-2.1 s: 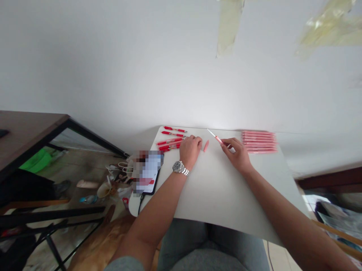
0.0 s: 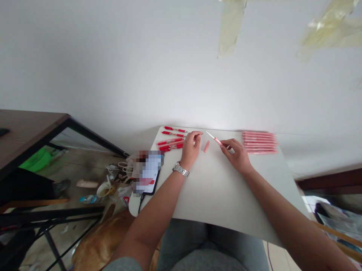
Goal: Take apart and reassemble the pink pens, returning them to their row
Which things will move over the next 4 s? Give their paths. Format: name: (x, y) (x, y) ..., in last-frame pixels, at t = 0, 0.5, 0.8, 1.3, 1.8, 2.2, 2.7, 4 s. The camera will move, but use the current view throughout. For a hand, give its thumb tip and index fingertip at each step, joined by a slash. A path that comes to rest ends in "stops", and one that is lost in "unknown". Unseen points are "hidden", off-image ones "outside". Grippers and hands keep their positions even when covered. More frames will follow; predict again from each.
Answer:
left hand: (201, 136)/(202, 134) (199, 132)/(198, 131) (199, 132)/(198, 130) (200, 132)/(199, 130) (201, 133)/(200, 131) (204, 136)/(204, 133) (206, 137)/(204, 133) (210, 146)/(210, 146)

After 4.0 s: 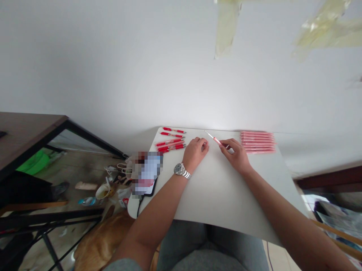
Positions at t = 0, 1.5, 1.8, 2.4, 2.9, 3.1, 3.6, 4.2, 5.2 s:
pink pen: (219, 143) (220, 144) (219, 144) (218, 144) (217, 144) (217, 144) (216, 144) (217, 144) (213, 140)
pink pen grip section: (205, 147) (197, 137) (197, 134) (197, 134) (196, 133) (196, 133) (204, 137) (205, 137) (199, 134)
left hand: (209, 146)/(209, 146) (196, 133)/(193, 133) (194, 131)/(192, 133) (194, 131)/(191, 133) (194, 131)/(191, 132) (194, 131)/(191, 132) (205, 137)/(202, 137) (207, 138)/(205, 137) (200, 134)/(200, 131)

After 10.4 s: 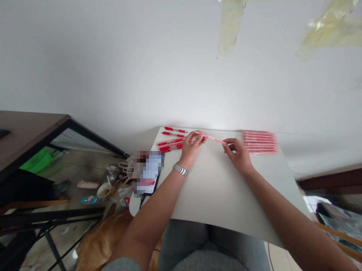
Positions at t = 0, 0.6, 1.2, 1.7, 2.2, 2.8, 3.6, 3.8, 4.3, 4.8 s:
pink pen: (214, 139) (215, 139) (214, 139) (214, 140) (214, 139) (209, 144) (217, 144) (219, 143) (223, 142) (230, 137)
pink pen grip section: (201, 135) (202, 134) (201, 135) (202, 134) (202, 134) (202, 135) (205, 139) (206, 139) (210, 142) (217, 141)
left hand: (203, 134)/(201, 135) (204, 135)/(204, 134) (204, 135)/(202, 136) (205, 136)/(205, 135) (205, 135)/(205, 135) (202, 134)/(205, 133) (207, 137)/(206, 138) (206, 137)/(206, 135) (212, 144)/(213, 141) (215, 147)/(215, 141)
right hand: (223, 145)/(224, 143) (224, 144)/(224, 145) (223, 145)/(224, 145) (225, 145)/(224, 147) (225, 145)/(225, 146) (225, 149)/(221, 143) (221, 150)/(219, 145) (223, 147)/(221, 144) (225, 145)/(223, 143) (232, 140)/(231, 139)

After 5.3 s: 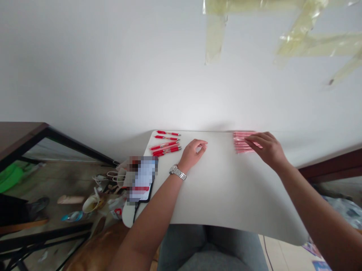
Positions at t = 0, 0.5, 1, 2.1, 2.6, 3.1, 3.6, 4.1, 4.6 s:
pink pen: (249, 141) (247, 150) (250, 149) stops
pink pen: (165, 145) (165, 145) (165, 145) (165, 145) (168, 142) (167, 136) (206, 142) (209, 143) (211, 144)
pink pen grip section: hidden hidden hidden hidden hidden (172, 130) (197, 134) (200, 137) (203, 140)
left hand: (206, 147)/(208, 145) (206, 147)/(208, 145) (206, 146)/(208, 145) (193, 139)/(194, 141) (170, 145)/(168, 143) (172, 138)/(170, 137) (204, 138)/(203, 138) (200, 137)/(205, 135) (201, 138)/(206, 140)
right hand: (248, 142)/(245, 140) (250, 148)/(247, 145) (248, 147)/(244, 145) (212, 144)/(212, 148) (212, 144)/(212, 147) (213, 144)/(212, 147) (215, 145)/(211, 145) (214, 147)/(212, 150) (214, 148)/(211, 149)

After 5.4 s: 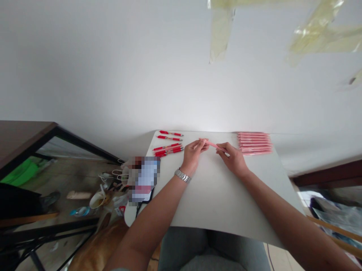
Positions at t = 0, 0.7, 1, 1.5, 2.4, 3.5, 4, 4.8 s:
pink pen grip section: (205, 142) (206, 142) (207, 142) (207, 144) (206, 142) (200, 143) (201, 146) (208, 151)

